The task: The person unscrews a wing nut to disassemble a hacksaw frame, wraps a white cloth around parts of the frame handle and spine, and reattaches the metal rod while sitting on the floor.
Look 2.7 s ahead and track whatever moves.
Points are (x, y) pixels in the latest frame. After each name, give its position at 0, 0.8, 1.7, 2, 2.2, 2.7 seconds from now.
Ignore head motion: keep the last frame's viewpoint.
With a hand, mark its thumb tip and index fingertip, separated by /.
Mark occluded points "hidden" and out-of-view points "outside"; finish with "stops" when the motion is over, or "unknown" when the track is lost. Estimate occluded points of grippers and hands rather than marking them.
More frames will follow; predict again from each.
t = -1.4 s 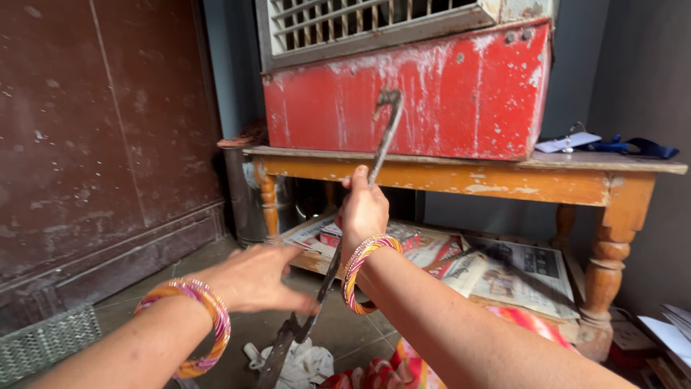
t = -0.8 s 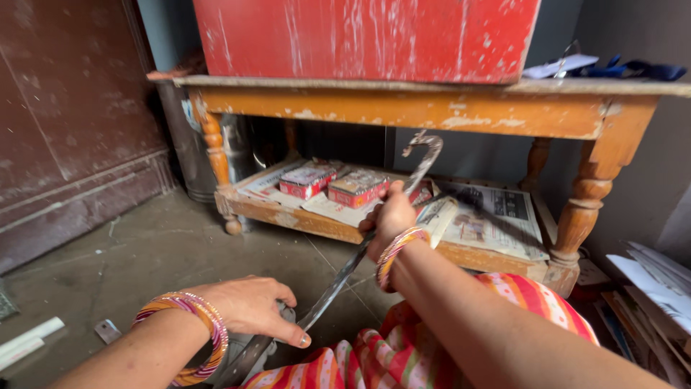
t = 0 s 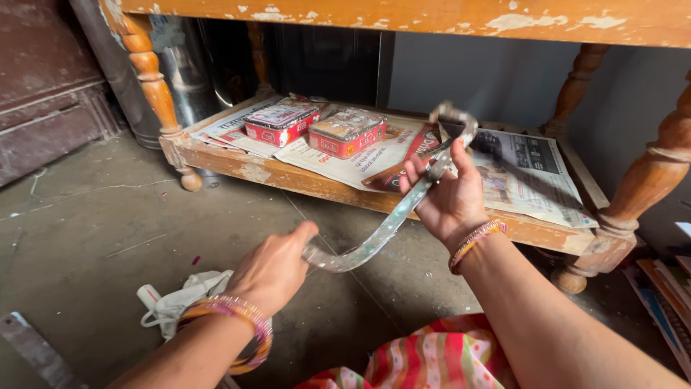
metal hacksaw frame: (389, 227) (427, 187) (428, 200) (425, 213) (422, 221) (418, 223)
left hand: (304, 265)/(313, 238) (373, 222)/(359, 206) (380, 263)/(355, 226) (381, 278)/(349, 243) (379, 282)/(346, 252) (362, 300)/(344, 271)
right hand: (459, 141)/(430, 161) (397, 220)/(432, 192) (398, 231)/(412, 221) (391, 239)/(406, 252) (384, 244)/(396, 261) (360, 251)/(356, 273)

